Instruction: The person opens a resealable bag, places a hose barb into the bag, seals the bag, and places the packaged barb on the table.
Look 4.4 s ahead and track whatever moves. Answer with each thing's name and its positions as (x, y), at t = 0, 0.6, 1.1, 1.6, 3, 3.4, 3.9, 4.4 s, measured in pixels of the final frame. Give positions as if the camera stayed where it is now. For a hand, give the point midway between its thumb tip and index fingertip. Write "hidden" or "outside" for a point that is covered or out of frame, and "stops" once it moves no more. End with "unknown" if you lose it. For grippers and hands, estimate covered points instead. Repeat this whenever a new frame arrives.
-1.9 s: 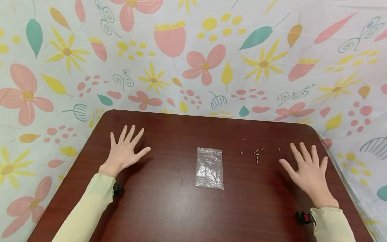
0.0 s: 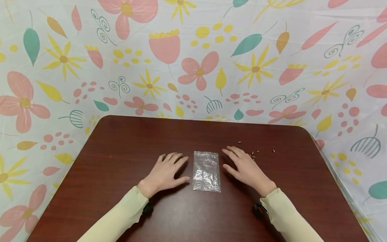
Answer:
left hand: (195, 168) (207, 178) (212, 182) (210, 183) (202, 173) (201, 172) (200, 171) (204, 171)
right hand: (230, 158) (218, 161) (213, 162) (215, 163) (221, 174) (220, 169) (221, 171) (227, 169)

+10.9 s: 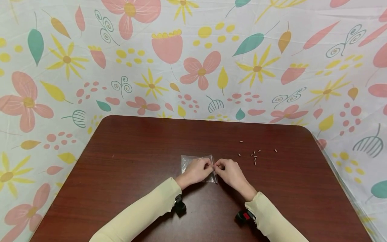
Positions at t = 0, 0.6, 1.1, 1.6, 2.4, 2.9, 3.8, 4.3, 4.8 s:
right hand: (220, 168) (223, 165) (221, 169) (220, 168) (221, 167) (221, 167) (223, 165) (236, 162) (251, 159)

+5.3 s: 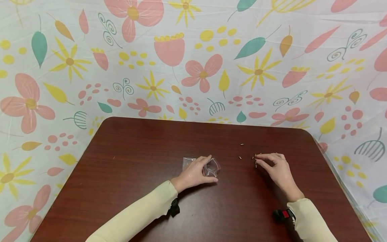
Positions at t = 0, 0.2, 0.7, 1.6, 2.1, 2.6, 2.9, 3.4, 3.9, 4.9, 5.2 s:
small metal hose barb: (277, 154) (277, 154) (277, 154) (277, 154) (276, 153) (276, 153) (275, 154) (275, 153) (275, 154) (272, 160) (269, 161)
right hand: (263, 159) (266, 158) (277, 156) (286, 155) (284, 155) (284, 154) (284, 154) (282, 152) (283, 154) (280, 160) (278, 161)

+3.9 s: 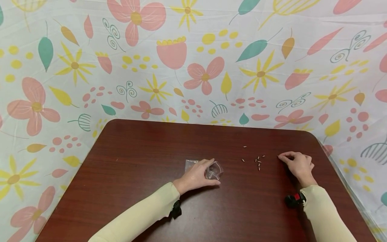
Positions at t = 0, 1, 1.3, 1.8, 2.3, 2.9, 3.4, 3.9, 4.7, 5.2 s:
small metal hose barb: (278, 157) (276, 162) (273, 164) (267, 166) (256, 168) (240, 172) (228, 172) (220, 169) hidden hidden
right hand: (286, 156) (284, 162) (282, 164) (276, 165) (265, 168) (248, 173) (236, 172) (228, 169) (229, 169) (238, 169)

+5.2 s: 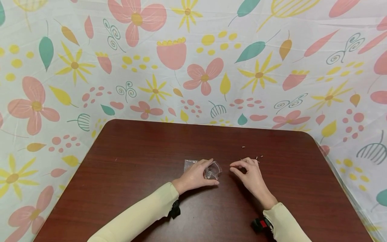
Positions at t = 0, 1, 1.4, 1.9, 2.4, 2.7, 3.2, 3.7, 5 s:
right hand: (237, 168) (254, 163) (262, 159) (269, 155) (269, 155) (268, 155) (268, 156) (268, 156) (268, 160)

